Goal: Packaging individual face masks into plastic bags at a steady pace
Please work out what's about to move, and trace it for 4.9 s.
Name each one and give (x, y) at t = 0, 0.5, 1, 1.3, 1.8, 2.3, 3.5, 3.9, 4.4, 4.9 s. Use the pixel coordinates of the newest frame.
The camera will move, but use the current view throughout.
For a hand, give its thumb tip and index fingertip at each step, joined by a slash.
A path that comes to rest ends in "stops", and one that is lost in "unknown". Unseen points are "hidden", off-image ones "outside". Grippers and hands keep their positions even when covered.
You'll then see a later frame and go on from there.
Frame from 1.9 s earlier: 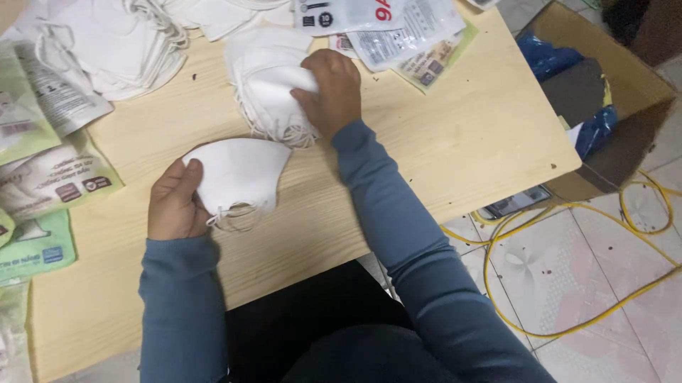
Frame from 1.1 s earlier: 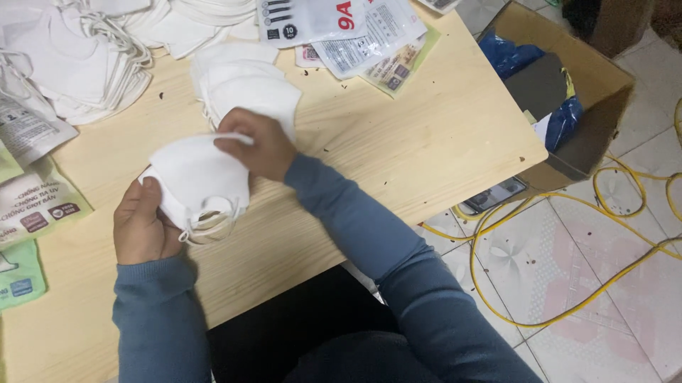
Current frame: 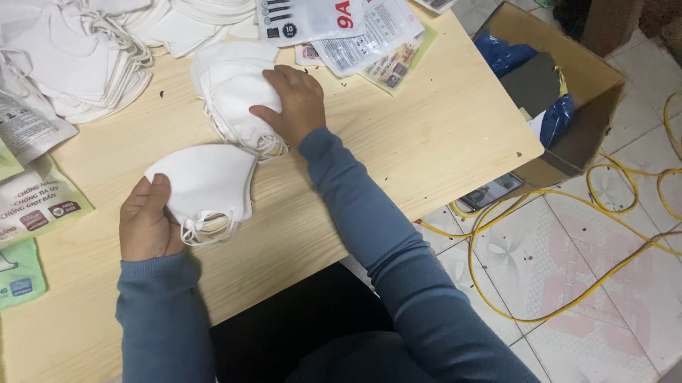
stack of white face masks: (202, 187) (197, 195) (197, 193) (201, 187) (204, 187) (203, 189) (214, 184) stops
white face mask: (247, 106) (211, 143) (198, 183) hidden hidden hidden hidden hidden hidden hidden
white face mask: hidden hidden hidden hidden hidden hidden (241, 106) (256, 101) (241, 109) (218, 177)
left hand: (162, 176)/(171, 166) (156, 178)/(166, 169) (161, 177)/(169, 166) (157, 178)/(163, 163) (163, 179)/(170, 164) (161, 180)/(165, 168) (168, 171)/(172, 161) (173, 180)/(142, 148) (174, 171)/(182, 161) (177, 171)/(184, 167)
right hand: (251, 108)/(266, 74) (220, 135)/(229, 117) (199, 183)/(207, 159) (248, 94)/(252, 82) (251, 114)/(266, 72) (254, 99)/(262, 97) (247, 92)/(257, 85) (265, 110)/(276, 72) (249, 94)/(262, 87) (242, 100)/(250, 93)

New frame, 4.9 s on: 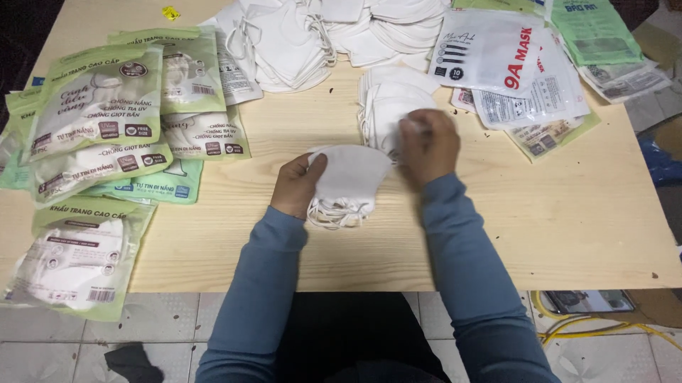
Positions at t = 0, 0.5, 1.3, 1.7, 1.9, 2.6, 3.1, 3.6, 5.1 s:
white face mask: (396, 119) (403, 126) (349, 169) hidden hidden hidden hidden hidden hidden
white face mask: hidden hidden (403, 120) (403, 120) (403, 120) (402, 124) (350, 164) (352, 171) hidden
white face mask: hidden hidden hidden hidden hidden hidden hidden (396, 116) (356, 168)
right hand: (402, 120)/(410, 117) (409, 134)/(434, 106) (370, 147)/(377, 142) (410, 123)/(433, 99) (408, 132)/(443, 96) (431, 115)/(434, 115) (384, 139)/(385, 135) (413, 118)/(424, 107) (413, 132)/(436, 103)

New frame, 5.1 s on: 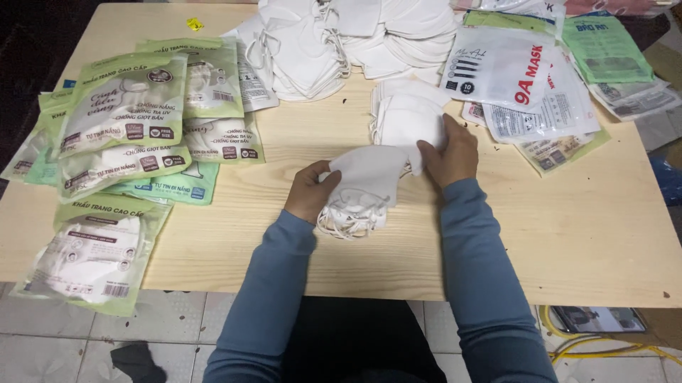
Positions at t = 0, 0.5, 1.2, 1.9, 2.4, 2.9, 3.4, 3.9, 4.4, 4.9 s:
white face mask: (410, 123) (437, 120) (369, 168) hidden hidden hidden hidden hidden hidden hidden
white face mask: hidden hidden (411, 120) (411, 120) (409, 124) (383, 159) (358, 177) hidden hidden hidden
left hand: (341, 174)/(341, 169) (330, 161)/(328, 152) (329, 165)/(334, 159) (328, 165)/(334, 158) (326, 164)/(333, 158) (327, 163)/(333, 155) (331, 162)/(337, 155) (333, 165)/(340, 160) stops
right hand: (422, 143)/(446, 115) (470, 116)/(478, 115) (392, 149)/(398, 143) (413, 144)/(443, 113) (415, 139)/(444, 111) (406, 145)/(411, 138) (375, 162)/(380, 158) (415, 139)/(449, 104) (411, 141)/(447, 101) (431, 128)/(444, 124)

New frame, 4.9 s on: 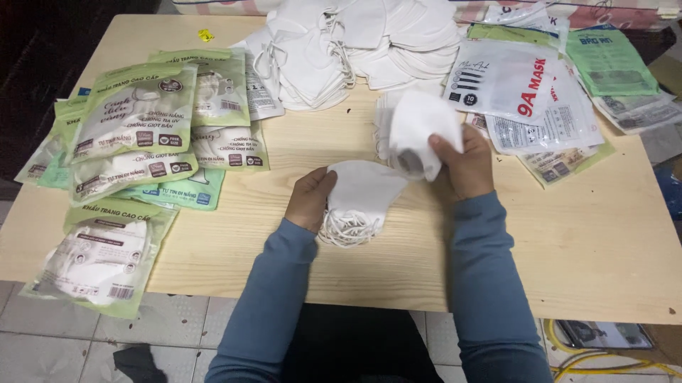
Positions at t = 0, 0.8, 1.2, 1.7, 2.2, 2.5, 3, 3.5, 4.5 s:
white face mask: (423, 130) (363, 183) hidden hidden hidden hidden hidden hidden hidden
white face mask: hidden (413, 126) (410, 132) (423, 131) (365, 181) hidden hidden hidden hidden
white face mask: hidden hidden hidden hidden (411, 126) (411, 126) (413, 129) (407, 133) (367, 178)
right hand: (435, 137)/(449, 134) (385, 158)/(393, 150) (414, 152)/(451, 115) (450, 125)/(455, 126) (387, 164)/(391, 164) (419, 136)/(422, 138) (425, 139)/(447, 119) (427, 138)/(439, 114) (416, 146)/(448, 116)

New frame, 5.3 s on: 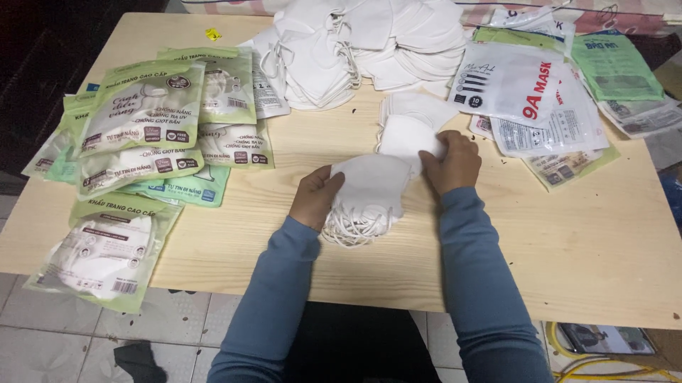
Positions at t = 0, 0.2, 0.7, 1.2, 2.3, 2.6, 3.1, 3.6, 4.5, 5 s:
stack of white face masks: (365, 195) (366, 195) (365, 195) (363, 195) (361, 199) (366, 195) (366, 195) (361, 204) (317, 159) (341, 171)
white face mask: (409, 137) (407, 139) (407, 136) (410, 138) (367, 183) hidden hidden hidden hidden hidden
white face mask: hidden hidden hidden hidden (407, 136) (407, 136) (410, 139) (385, 168) hidden hidden
small stack of white face masks: hidden hidden hidden hidden hidden hidden hidden hidden (355, 201) (411, 157)
left hand: (344, 175)/(348, 165) (344, 176)/(346, 164) (344, 174)/(347, 165) (342, 176)/(345, 167) (328, 163)/(341, 166) (339, 177)/(340, 169) (346, 174)/(348, 164) (340, 173)/(342, 166) (298, 160)/(304, 144) (314, 161)/(316, 150)
right hand: (425, 154)/(441, 138) (426, 156)/(438, 142) (427, 154)/(436, 139) (425, 154)/(440, 135) (391, 182)/(392, 159) (424, 141)/(433, 136) (431, 141)/(440, 133) (408, 150)/(414, 146) (353, 199)/(370, 161) (429, 161)/(438, 132)

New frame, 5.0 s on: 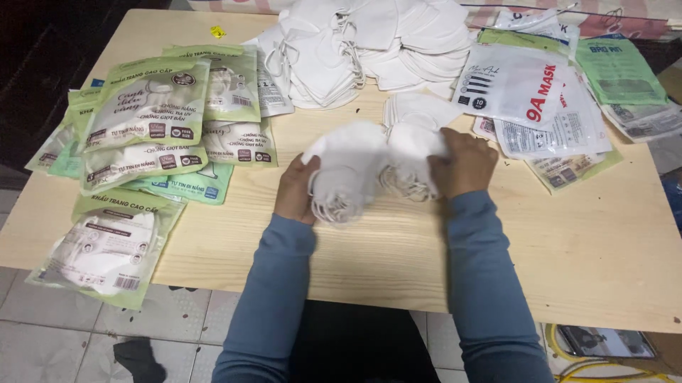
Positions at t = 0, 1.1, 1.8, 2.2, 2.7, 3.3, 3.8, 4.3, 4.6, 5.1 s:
stack of white face masks: (344, 170) (357, 192) (339, 181) (347, 176) (345, 174) (343, 173) (342, 175) (352, 189) (344, 174) (359, 179)
small stack of white face masks: (413, 157) (435, 160) stops
left hand: (318, 160)/(320, 149) (349, 171)/(342, 154) (286, 147)/(318, 152) (292, 151)/(318, 145) (293, 154)/(312, 143) (297, 145)/(320, 146) (306, 144)/(327, 146) (321, 147)/(358, 159) (329, 165)/(327, 153) (340, 171)/(332, 147)
right hand: (432, 161)/(441, 133) (379, 170)/(381, 157) (354, 196)/(362, 163) (346, 195)/(354, 170) (346, 196)/(352, 174) (346, 201)/(352, 168) (343, 200)/(354, 173) (365, 187)/(362, 171) (410, 158)/(399, 148) (368, 179)/(379, 165)

